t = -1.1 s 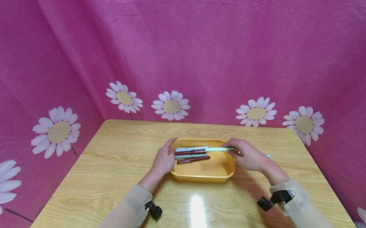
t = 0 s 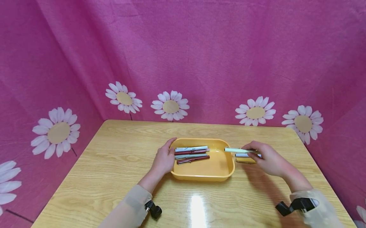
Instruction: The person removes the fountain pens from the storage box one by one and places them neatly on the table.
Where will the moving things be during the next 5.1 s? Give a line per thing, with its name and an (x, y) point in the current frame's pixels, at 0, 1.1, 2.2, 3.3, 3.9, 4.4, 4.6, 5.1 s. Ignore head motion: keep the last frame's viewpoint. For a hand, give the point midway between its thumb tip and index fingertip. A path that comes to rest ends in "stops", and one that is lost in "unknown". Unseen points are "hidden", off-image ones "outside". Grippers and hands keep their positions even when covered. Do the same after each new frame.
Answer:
pale green fountain pen: (242, 151) (257, 161) (256, 169) stops
right hand: (244, 152) (257, 160) (255, 167) (231, 151) (217, 149) (209, 149) (206, 149) (200, 152)

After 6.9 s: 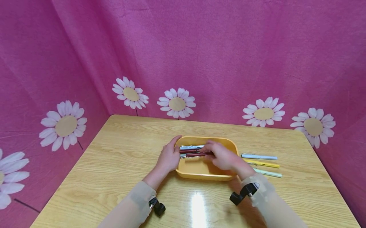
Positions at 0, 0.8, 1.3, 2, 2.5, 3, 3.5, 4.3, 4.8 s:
dark red fountain pen: (200, 154) (209, 156) (217, 156) (232, 157) (242, 159) (250, 162) (256, 165) (265, 172) (265, 177)
right hand: (204, 154) (212, 155) (219, 156) (232, 157) (240, 159) (247, 162) (253, 165) (263, 171) (262, 175)

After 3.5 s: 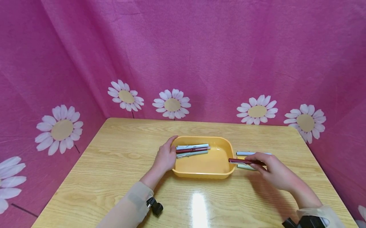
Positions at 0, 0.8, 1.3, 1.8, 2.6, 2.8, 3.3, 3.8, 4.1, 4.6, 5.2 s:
dark red fountain pen: (247, 161) (257, 168) (256, 173) stops
right hand: (247, 162) (257, 168) (256, 171) (257, 171) (247, 161) (241, 158) (228, 155) (215, 154) (209, 153) (204, 151) (199, 151)

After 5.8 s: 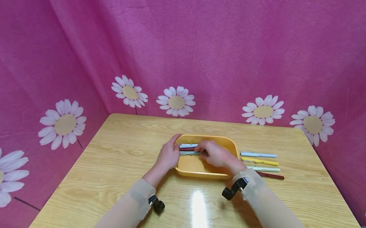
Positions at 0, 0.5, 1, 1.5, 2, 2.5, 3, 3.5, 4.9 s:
gray-blue fountain pen: (195, 153) (195, 154) (196, 155) (200, 152) (204, 151) (212, 152) (223, 153) (236, 155) (264, 170)
right hand: (200, 152) (200, 155) (201, 153) (204, 150) (208, 150) (215, 151) (226, 153) (237, 155) (262, 168)

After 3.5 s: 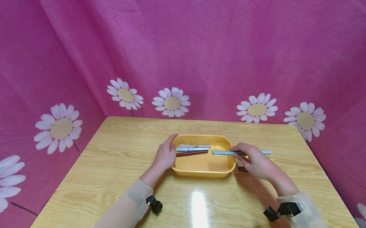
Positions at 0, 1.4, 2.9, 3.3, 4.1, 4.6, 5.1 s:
gray-blue fountain pen: (229, 153) (257, 166) (259, 179) (267, 182) stops
right hand: (232, 153) (257, 165) (258, 175) (258, 172) (235, 154) (215, 149) (205, 147)

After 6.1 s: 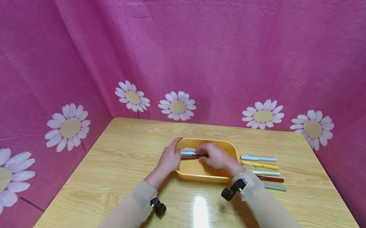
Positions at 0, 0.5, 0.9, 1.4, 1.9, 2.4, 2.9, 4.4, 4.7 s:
dark red fountain pen: (196, 156) (196, 158) (197, 156) (203, 153) (215, 151) (225, 154) (240, 163) (265, 192) (265, 192)
right hand: (200, 155) (200, 158) (203, 154) (207, 152) (217, 151) (228, 155) (241, 163) (266, 189) (266, 189)

